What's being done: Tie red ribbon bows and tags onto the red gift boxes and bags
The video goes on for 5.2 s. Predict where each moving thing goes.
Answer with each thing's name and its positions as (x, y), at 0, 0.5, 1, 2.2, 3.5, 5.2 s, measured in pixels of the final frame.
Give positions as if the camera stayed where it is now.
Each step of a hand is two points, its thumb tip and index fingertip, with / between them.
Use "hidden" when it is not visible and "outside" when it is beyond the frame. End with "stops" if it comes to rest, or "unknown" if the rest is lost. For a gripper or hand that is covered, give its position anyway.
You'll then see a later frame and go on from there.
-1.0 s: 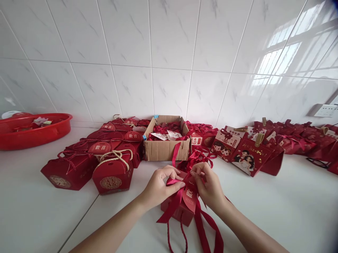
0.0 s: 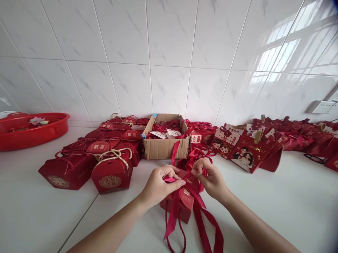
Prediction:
red gift box with bow and tag: (180, 197) (180, 196) (182, 197) (180, 196) (206, 115) (200, 122)
left hand: (184, 181)/(173, 185) (182, 173)/(179, 180) (184, 180)/(170, 187) (171, 161)/(169, 178) (168, 162)/(168, 161) (59, 192)/(50, 185)
right hand: (194, 170)/(200, 177) (188, 174)/(189, 174) (191, 171)/(193, 176) (201, 200)/(182, 166) (200, 117)/(220, 110) unknown

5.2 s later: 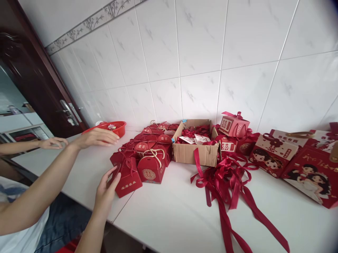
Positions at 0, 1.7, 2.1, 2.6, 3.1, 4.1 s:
red gift box with red cord handles: (127, 179) (184, 208) (184, 207) (184, 207) (183, 202) (181, 199)
red satin ribbon: hidden (200, 166) (198, 160) (193, 165) (211, 176) (195, 198)
left hand: (121, 172)/(117, 167) (156, 206)/(153, 197) (154, 219)/(154, 198) (161, 215)/(158, 210) (183, 220)/(180, 196) (184, 216)/(184, 195)

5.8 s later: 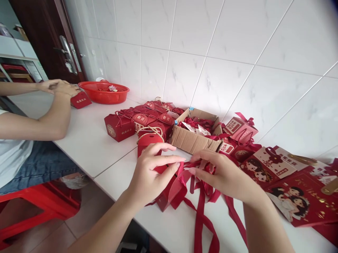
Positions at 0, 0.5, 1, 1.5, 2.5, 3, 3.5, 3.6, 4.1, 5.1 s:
red gift box with red cord handles: (171, 186) (167, 182) (172, 191) (171, 197) (173, 205) (170, 200) (171, 196) (171, 196) (171, 199) (225, 202)
red satin ribbon: (183, 173) (192, 184) (202, 197) (188, 195) (170, 173) (178, 182) (178, 185) (178, 185) (174, 182) (226, 178)
left hand: (175, 160)/(185, 159) (162, 168)/(163, 159) (163, 165)/(163, 161) (166, 166)/(166, 163) (115, 148)/(114, 159) (162, 168)/(160, 170) (159, 184)/(144, 184) (155, 184)/(145, 184) (114, 158)/(104, 162) (222, 95)/(207, 85)

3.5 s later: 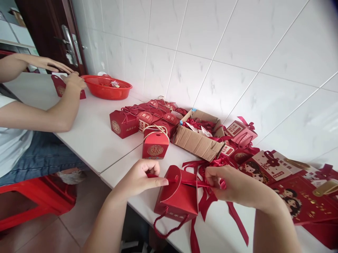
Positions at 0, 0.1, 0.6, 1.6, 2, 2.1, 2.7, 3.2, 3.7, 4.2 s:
red gift box with red cord handles: (178, 193) (178, 193) (180, 195) (246, 197) (219, 174) (216, 169) (213, 165) (212, 168) (216, 165) (218, 162)
red satin ribbon: (186, 182) (186, 183) (184, 179) (241, 176) (209, 152) (206, 148) (214, 156) (213, 156) (217, 157) (217, 155)
left hand: (168, 181)/(153, 180) (164, 181)/(153, 181) (126, 154)/(115, 158) (240, 100)/(225, 90) (216, 98)/(218, 93) (219, 100)/(222, 95) (214, 104)/(221, 98) (222, 108)/(227, 99) (226, 107)/(229, 98) (220, 102)/(226, 97)
right hand: (220, 192)/(215, 191) (222, 193)/(214, 191) (239, 184)/(242, 191) (285, 142)/(288, 158) (261, 141)/(262, 133) (258, 138)/(263, 129) (281, 130)/(290, 134) (273, 129)/(281, 118) (297, 131)/(306, 127) (293, 129)/(304, 127)

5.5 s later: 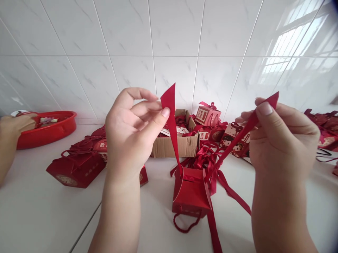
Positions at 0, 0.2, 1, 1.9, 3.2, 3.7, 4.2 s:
red satin ribbon: (191, 179) (191, 179) (204, 142) (201, 139) (191, 148) (190, 144) (192, 143)
left hand: (171, 110)/(161, 103) (168, 111)/(167, 114) (210, 133)/(203, 124) (206, 131)/(196, 129) (194, 130)/(192, 127) (197, 127)/(193, 127) (198, 127)/(197, 129)
right hand: (257, 108)/(266, 102) (255, 107)/(263, 101) (212, 128)/(207, 119) (205, 130)/(202, 133) (205, 146)/(195, 154) (203, 147)/(194, 155) (205, 145)/(193, 152)

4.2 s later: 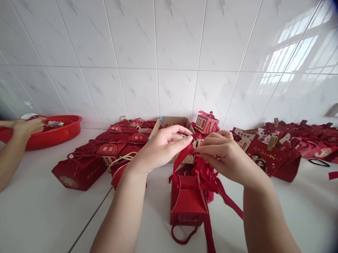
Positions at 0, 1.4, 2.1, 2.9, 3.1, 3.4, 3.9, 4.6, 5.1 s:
red gift box with red cord handles: (188, 201) (184, 199) (184, 200) (188, 202) (192, 211) (192, 212) (192, 222) (192, 218) (192, 219)
red satin ribbon: (189, 150) (185, 188) (183, 188) (186, 190) (191, 197) (189, 201) (192, 205) (192, 191) (191, 198)
left hand: (195, 136)/(194, 137) (113, 177)/(121, 172) (138, 199)/(144, 182) (172, 181)/(158, 195) (172, 189)/(159, 200) (170, 193)/(161, 206) (175, 205)/(178, 211) (186, 197)/(193, 181) (186, 205)/(197, 200)
right hand: (201, 152)/(190, 158) (252, 202)/(259, 213) (230, 186)/(229, 174) (203, 192)/(212, 204) (209, 196)/(217, 206) (214, 201)/(216, 203) (217, 208)/(219, 212) (188, 194)/(192, 198) (198, 208)/(206, 206)

